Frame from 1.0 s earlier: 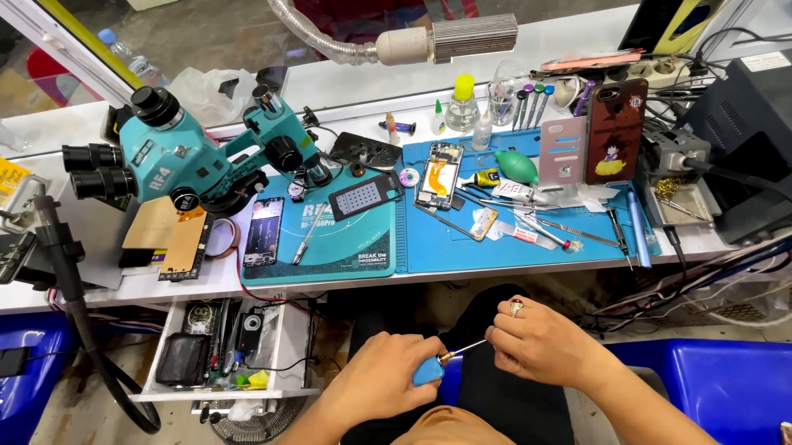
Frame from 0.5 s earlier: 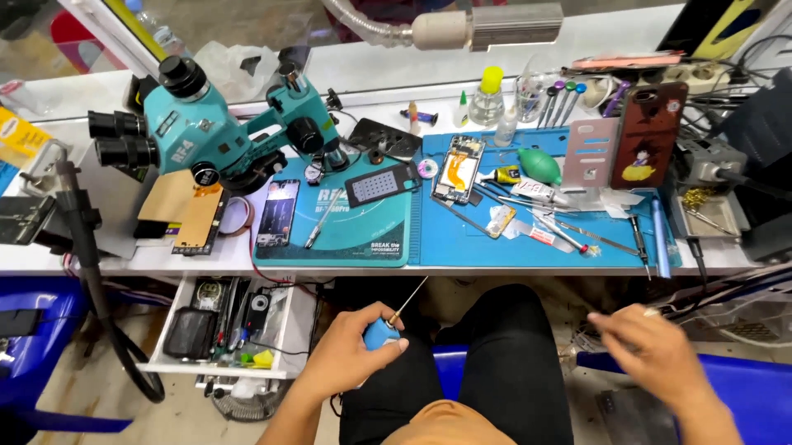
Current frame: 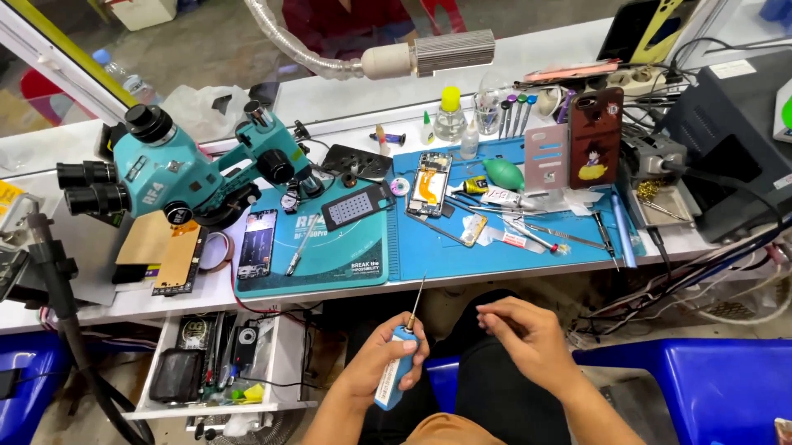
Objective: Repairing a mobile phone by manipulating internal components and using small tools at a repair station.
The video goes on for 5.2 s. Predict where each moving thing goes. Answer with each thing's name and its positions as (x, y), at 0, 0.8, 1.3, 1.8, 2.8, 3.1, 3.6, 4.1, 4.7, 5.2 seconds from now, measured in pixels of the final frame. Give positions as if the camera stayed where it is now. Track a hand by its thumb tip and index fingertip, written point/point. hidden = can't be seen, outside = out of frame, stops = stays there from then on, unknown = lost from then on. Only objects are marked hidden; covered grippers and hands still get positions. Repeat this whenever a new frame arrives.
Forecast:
blue rotary glue remover tool: (396, 365) (414, 367) (415, 371) (411, 369) (200, 295) (209, 254) (216, 248) (211, 255) (206, 262) (206, 262)
left hand: (419, 343)/(417, 339) (443, 353)/(437, 346) (440, 351)/(440, 349) (434, 344)/(435, 344) (219, 296)/(189, 284) (219, 261)/(197, 244) (220, 251)/(204, 235) (218, 268)/(198, 250) (380, 240)/(378, 227) (453, 187)/(425, 157)
right hand: (487, 320)/(476, 312) (449, 294)/(445, 297) (458, 296)/(456, 300) (444, 304)/(438, 302) (564, 312)/(553, 318) (572, 339)/(564, 331) (607, 335)/(597, 339) (613, 343)/(605, 348) (499, 308)/(487, 320) (489, 317)/(497, 338)

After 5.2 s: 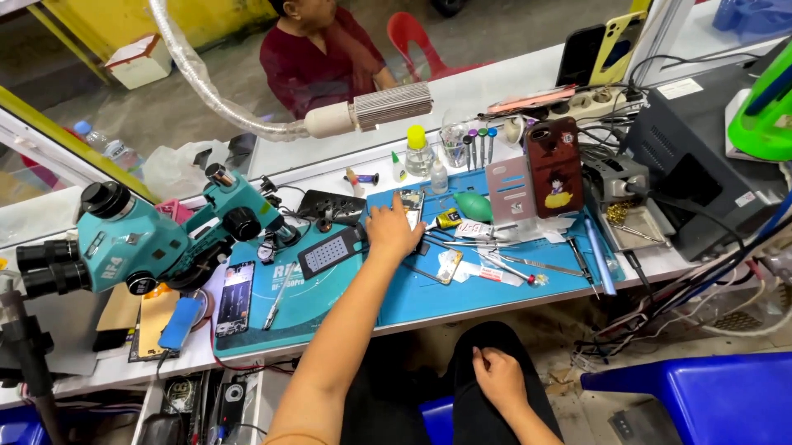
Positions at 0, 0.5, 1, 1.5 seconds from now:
opened phone chassis with orange flex cable: (410, 210) (404, 206) (405, 218) (382, 261)
left hand: (424, 222)/(395, 194) (417, 220)/(404, 186) (410, 234)/(405, 206) (357, 259)/(387, 235)

